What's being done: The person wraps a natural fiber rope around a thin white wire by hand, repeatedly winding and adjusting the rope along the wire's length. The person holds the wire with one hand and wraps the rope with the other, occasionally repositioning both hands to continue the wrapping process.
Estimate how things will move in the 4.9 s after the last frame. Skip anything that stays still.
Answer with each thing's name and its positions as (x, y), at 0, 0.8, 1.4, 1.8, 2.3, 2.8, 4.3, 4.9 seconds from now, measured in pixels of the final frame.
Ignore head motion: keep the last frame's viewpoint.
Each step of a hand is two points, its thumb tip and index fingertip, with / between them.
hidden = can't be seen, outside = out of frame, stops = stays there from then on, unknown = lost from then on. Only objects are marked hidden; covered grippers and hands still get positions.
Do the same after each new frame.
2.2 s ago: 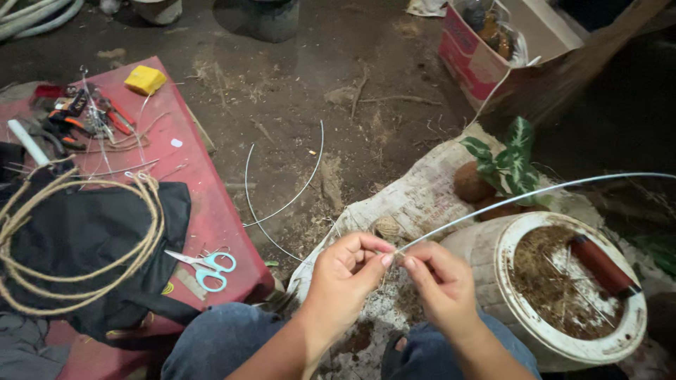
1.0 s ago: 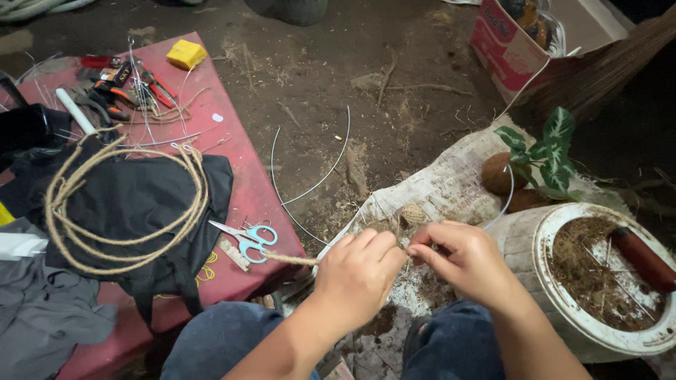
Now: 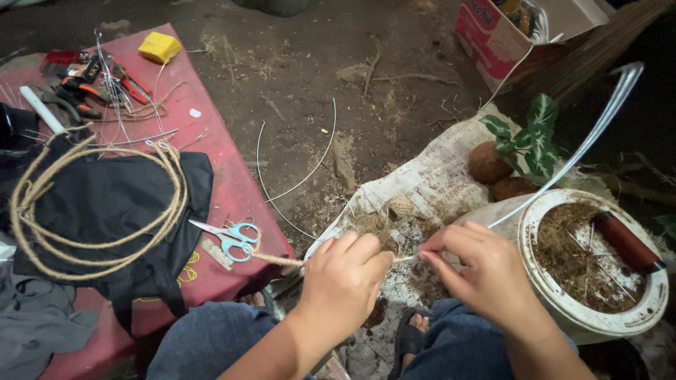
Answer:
thin white wire: (502, 220) (482, 208) (484, 225) (510, 233) (510, 231) (484, 216) (490, 235) (506, 222)
natural fiber rope: (401, 260) (392, 241) (296, 257) (302, 253) (394, 254) (412, 278) (386, 245) (407, 260)
left hand: (385, 272)/(388, 264) (386, 248)/(385, 241) (398, 255)/(390, 266) (398, 270)/(389, 276) (395, 271)/(381, 252) (413, 287)/(424, 304) (387, 251)/(378, 238) (390, 270)/(396, 257)
right hand: (423, 255)/(427, 248) (412, 240)/(419, 238) (412, 255)/(416, 246) (421, 263)/(420, 252) (421, 250)/(427, 250) (432, 272)/(431, 265) (422, 242)/(431, 240) (439, 250)/(448, 243)

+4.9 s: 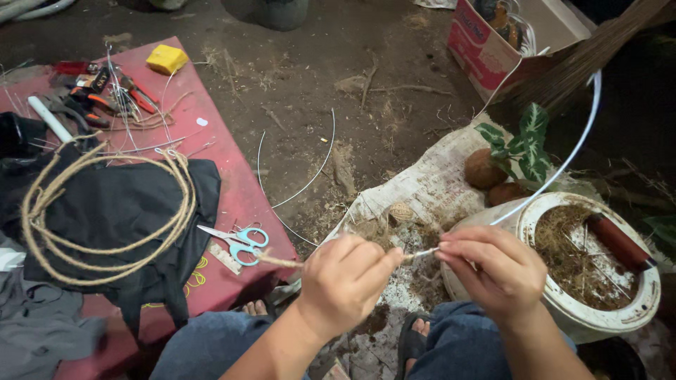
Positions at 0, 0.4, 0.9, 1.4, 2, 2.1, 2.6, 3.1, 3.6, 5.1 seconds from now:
thin white wire: (502, 218) (501, 232) (474, 214) (467, 214) (465, 215) (467, 216) (471, 228) (468, 235) (476, 237) (378, 275)
natural fiber rope: (409, 256) (406, 253) (413, 239) (405, 237) (397, 238) (399, 237) (406, 248) (384, 262) (401, 260) (249, 286)
left hand: (393, 267)/(399, 254) (397, 258)/(390, 260) (398, 253)/(391, 247) (389, 246)/(387, 247) (379, 249)/(393, 236) (378, 251)/(389, 239) (389, 256)/(394, 247) (378, 267)/(377, 237) (389, 268)/(399, 250) (366, 286)/(363, 281)
right hand: (439, 247)/(447, 240) (441, 244)/(442, 235) (442, 228)/(456, 222) (435, 239)/(438, 236) (423, 237)/(427, 232) (424, 237)/(431, 234) (430, 248)/(423, 237) (400, 264)/(395, 256) (419, 268)/(412, 262) (382, 281)/(388, 275)

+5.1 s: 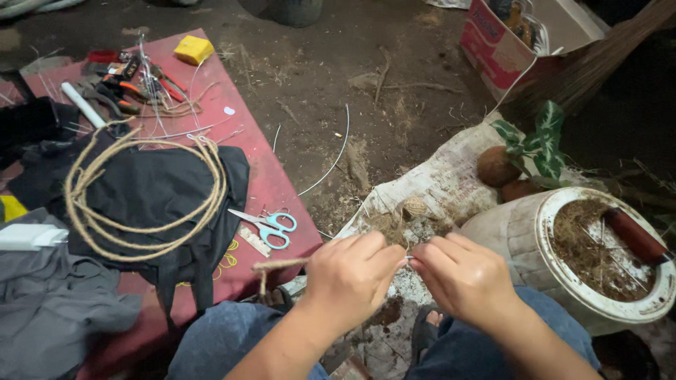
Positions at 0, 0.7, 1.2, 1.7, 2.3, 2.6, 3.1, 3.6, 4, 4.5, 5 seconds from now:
thin white wire: (410, 256) (425, 274) (497, 245) (492, 230) (413, 250) (411, 241) (343, 239) (421, 237) (457, 236) (397, 220) (397, 243)
natural fiber rope: (287, 264) (293, 269) (423, 270) (405, 258) (303, 271) (402, 238) (406, 223) (370, 259) (391, 266) (414, 242) (407, 240)
left hand: (399, 266)/(397, 260) (402, 281)/(406, 272) (423, 264)/(431, 252) (403, 260)/(414, 238) (407, 263)/(405, 256) (388, 250)/(380, 252) (307, 249)/(297, 252) (360, 258)/(357, 264) (385, 263)/(382, 255) (360, 236)/(362, 233) (332, 252)/(332, 252)
right hand: (412, 263)/(419, 257) (435, 277)/(435, 267) (428, 284)/(426, 256) (420, 281)/(413, 270) (421, 248)/(424, 243) (432, 237)/(426, 229) (531, 202)/(537, 194) (447, 286)/(426, 272) (394, 283)/(395, 281) (480, 257)/(477, 251) (526, 195)/(529, 190)

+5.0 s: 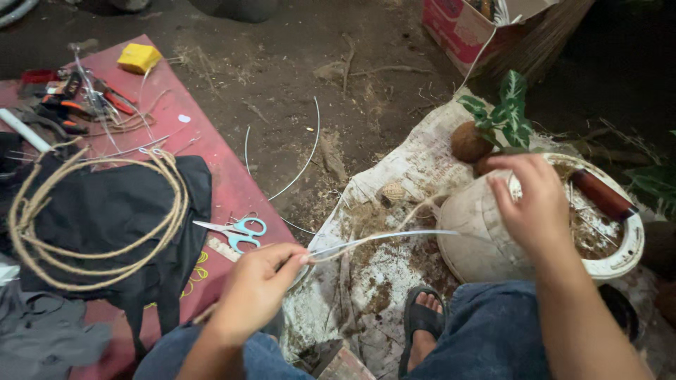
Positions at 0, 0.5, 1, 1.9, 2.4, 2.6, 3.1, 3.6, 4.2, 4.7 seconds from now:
thin white wire: (370, 239) (436, 223) (430, 244) (372, 220) (408, 221) (410, 227) (289, 216) (324, 253) (390, 226) (379, 209)
natural fiber rope: (380, 234) (365, 254) (363, 284) (341, 236) (354, 265) (344, 279) (334, 248) (353, 267) (343, 255) (323, 294)
left hand: (304, 257)/(305, 256) (349, 257)/(352, 257) (352, 265)/(362, 259) (306, 249)/(310, 251) (332, 254)/(340, 255) (340, 260)/(346, 254) (232, 252)/(235, 243) (247, 272)/(253, 266) (310, 262)/(320, 263) (308, 261)/(307, 262)
right hand: (494, 175)/(496, 169) (380, 256)/(377, 256) (378, 315)/(389, 312) (456, 241)/(441, 234) (359, 275)/(361, 283) (348, 309)/(361, 309) (419, 253)/(421, 259) (443, 181)/(440, 184) (368, 267)/(359, 238) (333, 335)/(348, 335)

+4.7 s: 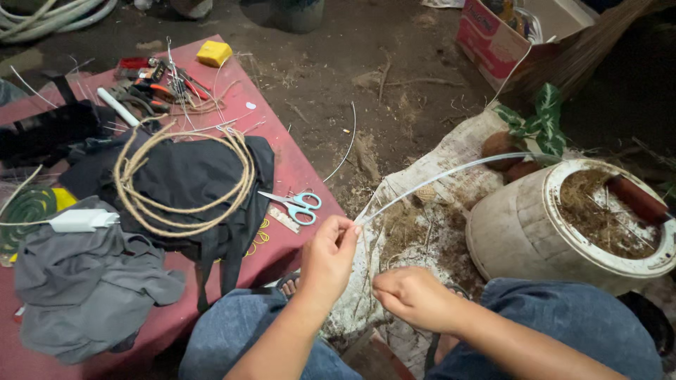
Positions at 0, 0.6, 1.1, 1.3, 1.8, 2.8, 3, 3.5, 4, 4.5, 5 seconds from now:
thin white wire: (423, 185) (372, 222) (395, 210) (436, 215) (430, 191) (390, 209) (402, 203) (371, 190) (380, 208) (413, 193) (440, 165)
natural fiber rope: (369, 259) (399, 225) (341, 243) (373, 250) (374, 238) (295, 240) (391, 197) (395, 196) (341, 215) (371, 225) (379, 217)
left hand: (357, 228)/(355, 231) (317, 239)/(317, 234) (331, 237)/(339, 239) (352, 244)/(362, 246) (361, 229)/(366, 232) (384, 213)/(380, 215) (373, 212)/(368, 216) (329, 208)/(324, 215) (338, 218)/(330, 226) (360, 212)/(359, 219) (376, 218)/(377, 209)
right hand: (377, 296)/(389, 297) (506, 209)/(504, 206) (446, 237)/(440, 229) (396, 258)/(408, 210) (379, 261)/(385, 261) (386, 187)/(391, 186) (415, 187)/(414, 181) (474, 187)/(474, 185) (437, 180)/(431, 163) (381, 232)/(369, 205) (389, 224)/(392, 227)

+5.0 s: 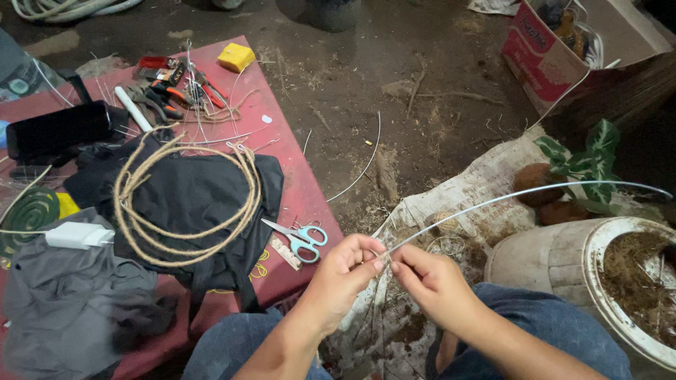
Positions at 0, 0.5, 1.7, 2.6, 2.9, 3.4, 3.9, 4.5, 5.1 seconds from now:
thin white wire: (459, 214) (468, 229) (462, 229) (470, 240) (473, 231) (472, 230) (445, 211) (483, 236) (487, 234)
natural fiber rope: (384, 261) (398, 248) (387, 268) (389, 253) (391, 253) (404, 272) (400, 251) (401, 255) (412, 280)
left hand: (380, 264)/(383, 253) (387, 256)/(392, 250) (373, 266)/(377, 275) (372, 263)/(379, 243) (377, 262)/(378, 258) (402, 284)/(411, 294) (384, 268)/(395, 245) (387, 259)/(394, 227) (399, 288)/(416, 309)
right hand: (395, 269)/(398, 271) (408, 255)/(412, 250) (406, 270)/(411, 263) (404, 256)/(410, 250) (406, 255)/(414, 250) (421, 274)/(424, 267) (405, 276)/(410, 269) (429, 255)/(433, 254) (434, 278)/(437, 274)

